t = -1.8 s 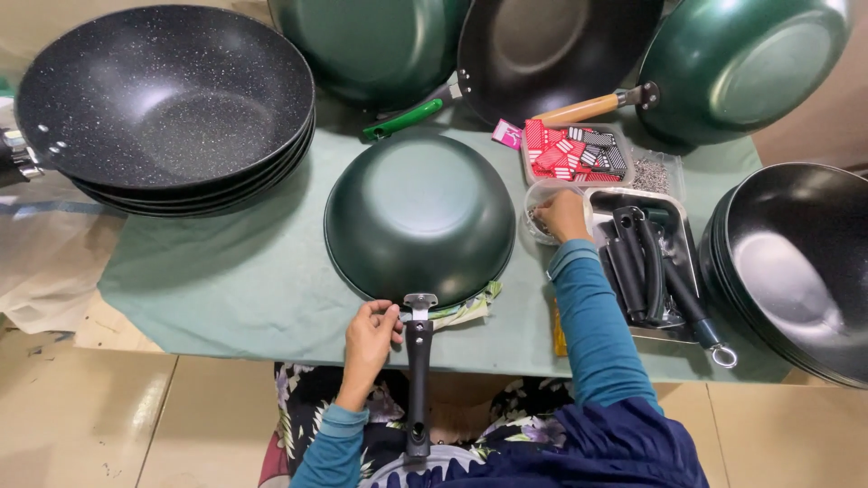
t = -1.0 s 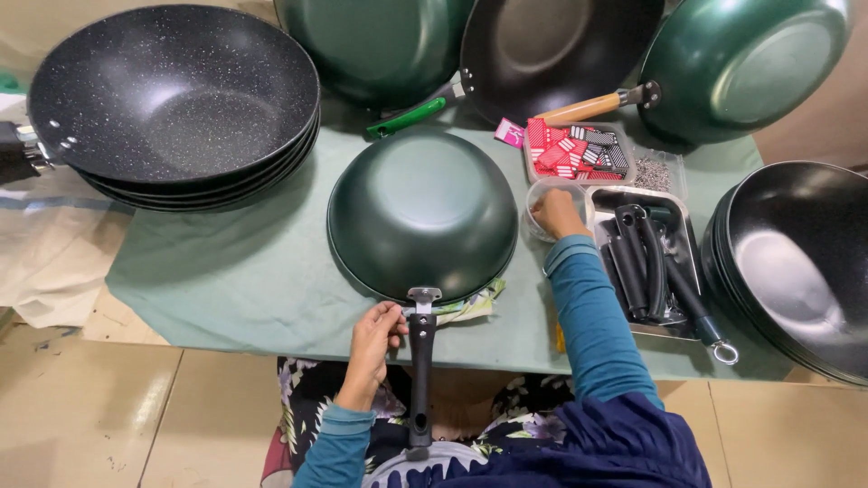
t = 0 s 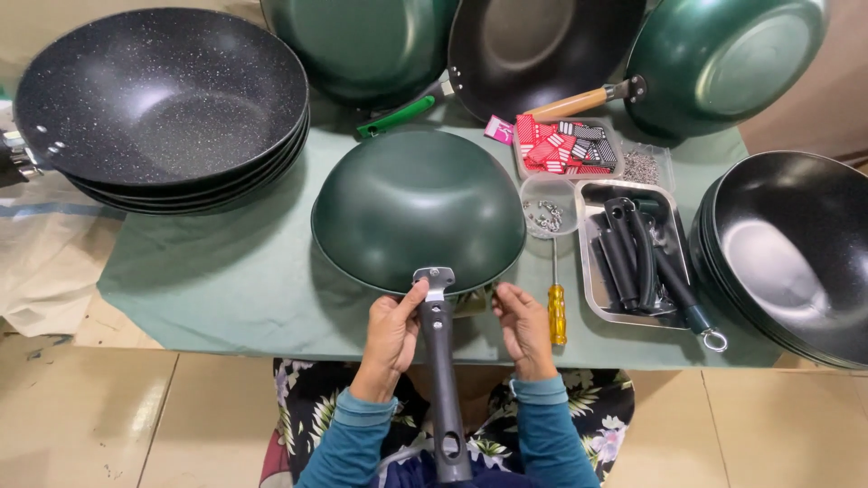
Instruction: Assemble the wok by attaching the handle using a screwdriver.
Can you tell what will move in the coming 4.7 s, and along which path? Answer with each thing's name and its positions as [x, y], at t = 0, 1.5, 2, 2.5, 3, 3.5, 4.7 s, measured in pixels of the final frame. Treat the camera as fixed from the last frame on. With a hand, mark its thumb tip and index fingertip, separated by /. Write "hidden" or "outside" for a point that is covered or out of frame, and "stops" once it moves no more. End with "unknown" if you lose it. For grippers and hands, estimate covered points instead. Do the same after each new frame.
small silver nut: hidden hidden hidden hidden [544, 242] [515, 269] hidden
left hand: [427, 286]/[426, 281] [431, 286]/[436, 282] [410, 291]/[413, 284] [404, 290]/[406, 282] [409, 288]/[411, 281] [413, 289]/[415, 280] [411, 295]/[411, 285]
right hand: [499, 288]/[500, 285] [451, 301]/[454, 284] [485, 267]/[485, 252] [525, 223]/[524, 211] [551, 243]/[547, 230] [518, 278]/[515, 257] [551, 197]/[550, 197]

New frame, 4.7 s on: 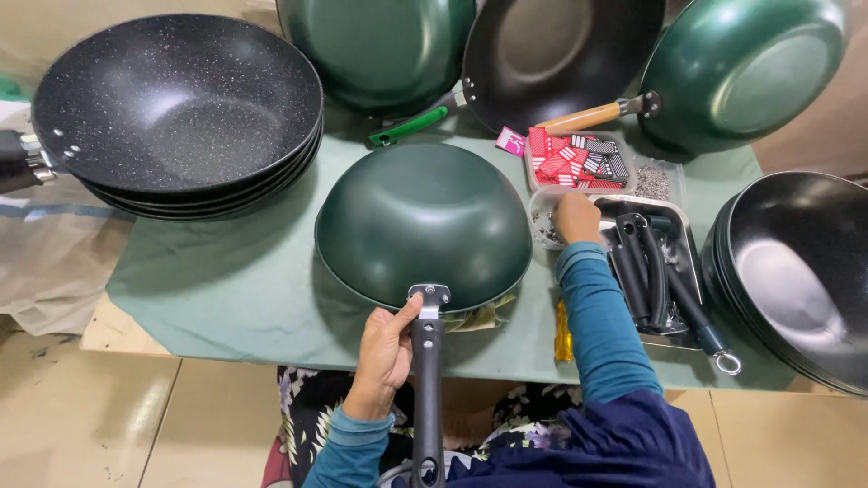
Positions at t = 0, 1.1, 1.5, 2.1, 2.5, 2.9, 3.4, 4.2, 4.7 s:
dark green wok with black handle: [423, 228] [429, 222] [435, 215] stops
small silver nut: hidden [512, 271] [464, 280] stops
left hand: [419, 306]/[419, 295] [430, 296]/[433, 292] [443, 283]/[444, 279] [449, 276]/[451, 274] [449, 275]/[451, 268] [448, 275]/[450, 267] [448, 275]/[452, 275] [444, 282]/[447, 281] [441, 284]/[443, 283]
right hand: [560, 210]/[560, 210] [516, 275]/[518, 262] [472, 287]/[470, 275] [470, 284]/[469, 273] [466, 283]/[471, 276] [465, 283]/[471, 277] [472, 286]/[470, 275] [498, 293]/[472, 282] [501, 289]/[474, 282]

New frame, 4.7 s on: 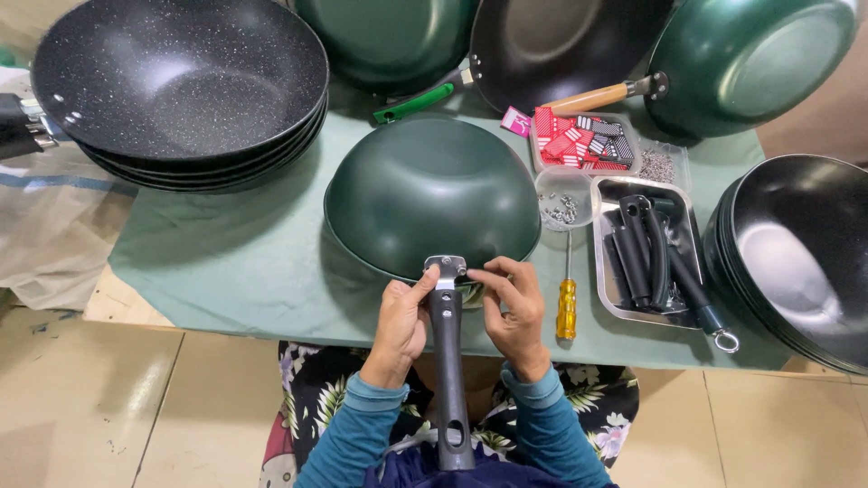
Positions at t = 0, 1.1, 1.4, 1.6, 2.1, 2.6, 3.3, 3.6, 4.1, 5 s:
dark green wok with black handle: [431, 201] [433, 202] [432, 202] [432, 202] [432, 202] [433, 203] [433, 202] [433, 200] [436, 199] [460, 183]
left hand: [437, 273]/[438, 273] [436, 276]/[438, 270] [435, 276]/[438, 272] [435, 277]/[437, 271] [437, 278]/[438, 267] [437, 277]/[437, 266] [444, 271]/[445, 259] [440, 270]/[436, 258] [428, 278]/[421, 280] [509, 224]/[517, 215]
right hand: [496, 280]/[470, 272] [495, 279]/[472, 265] [495, 280]/[472, 264] [498, 280]/[471, 266] [496, 281]/[472, 266] [488, 277]/[471, 266] [465, 275]/[464, 271] [460, 273]/[458, 272] [451, 281]/[449, 280] [543, 219]/[541, 212]

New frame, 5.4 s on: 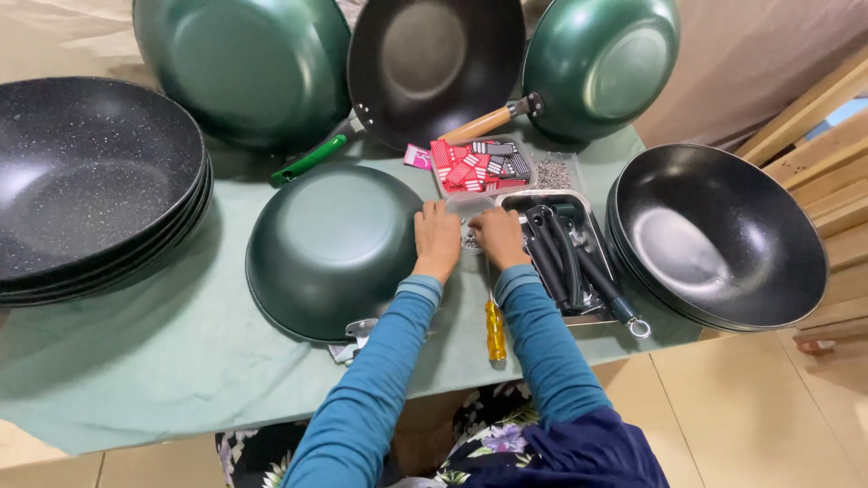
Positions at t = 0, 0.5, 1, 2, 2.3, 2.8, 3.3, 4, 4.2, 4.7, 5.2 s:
dark green wok with black handle: [339, 253] [339, 253] [339, 253] [339, 253] [339, 253] [339, 253] [339, 253] [339, 253] [339, 253] [339, 253] [315, 254]
small silver screw: hidden hidden hidden hidden hidden [474, 217] [444, 238] [417, 258] [419, 280] hidden hidden
left hand: [452, 227]/[452, 230] [447, 221]/[444, 220] [445, 217]/[443, 219] [449, 216]/[447, 217] [456, 224]/[451, 215] [448, 221]/[444, 211] [440, 245]/[436, 238] [396, 270]/[395, 262] [351, 301]/[352, 299] [335, 317]/[339, 321] [347, 315]/[334, 319]
right hand: [474, 229]/[471, 227] [466, 236]/[468, 236] [464, 236]/[467, 237] [463, 238]/[471, 236] [463, 237]/[476, 233] [479, 215]/[479, 211] [453, 242]/[447, 233] [421, 259]/[416, 256] [423, 279]/[419, 278] [442, 306]/[443, 306] [457, 309]/[456, 291]

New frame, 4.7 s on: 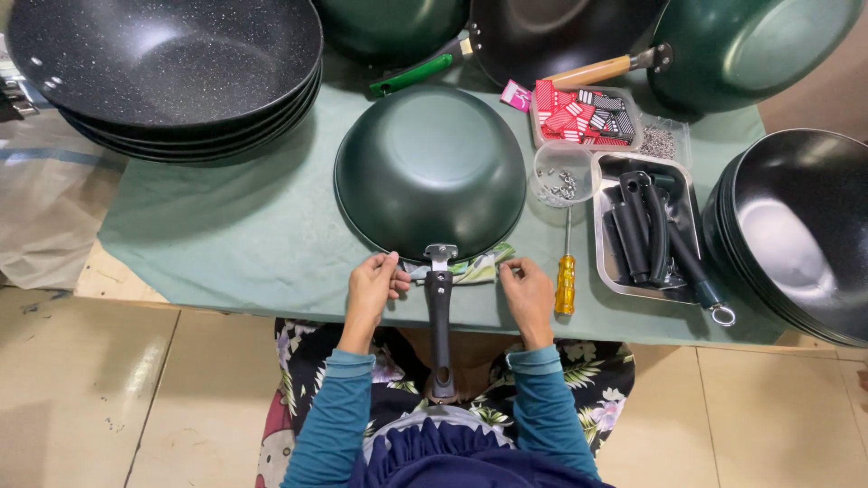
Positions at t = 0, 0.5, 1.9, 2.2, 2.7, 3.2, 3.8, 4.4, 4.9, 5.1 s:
left hand: [393, 255]/[395, 261] [408, 255]/[392, 256] [433, 257]/[421, 250] [435, 255]/[422, 249] [434, 257]/[422, 250] [426, 254]/[413, 250] stops
right hand: [503, 268]/[503, 268] [518, 273]/[521, 256] [438, 264]/[441, 245] [447, 280]/[448, 258] [443, 272]/[442, 245] [451, 280]/[446, 254] [478, 263]/[486, 250] [502, 279]/[496, 258] [522, 260]/[524, 248] [517, 255]/[517, 241]

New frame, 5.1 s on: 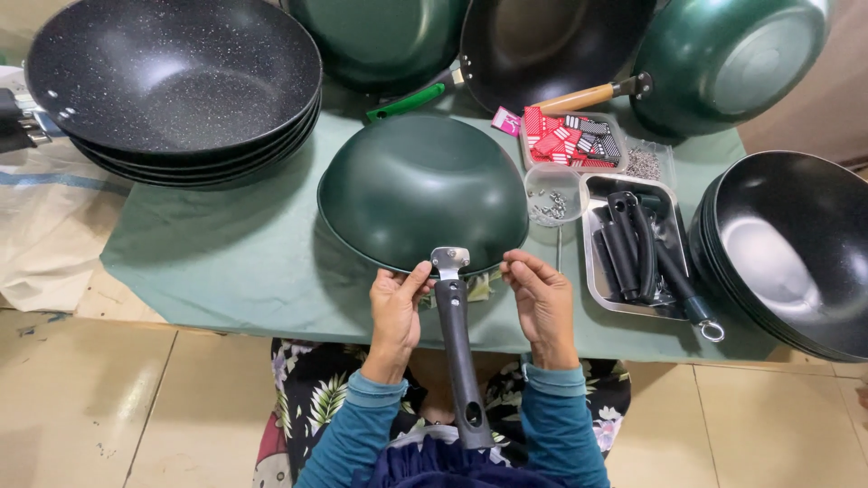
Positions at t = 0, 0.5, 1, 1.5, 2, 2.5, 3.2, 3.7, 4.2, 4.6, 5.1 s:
small silver nut: [505, 264] [431, 259] [427, 260] hidden hidden hidden [426, 266] stops
right hand: [513, 266]/[513, 254] [436, 265]/[425, 258] [434, 256]/[428, 265] [421, 267]/[431, 264] [426, 270]/[420, 266] [432, 263]/[428, 265] [428, 272]/[425, 258] [460, 258]/[427, 267] [459, 254]/[432, 263] [452, 255]/[425, 262] [430, 262]/[422, 256]

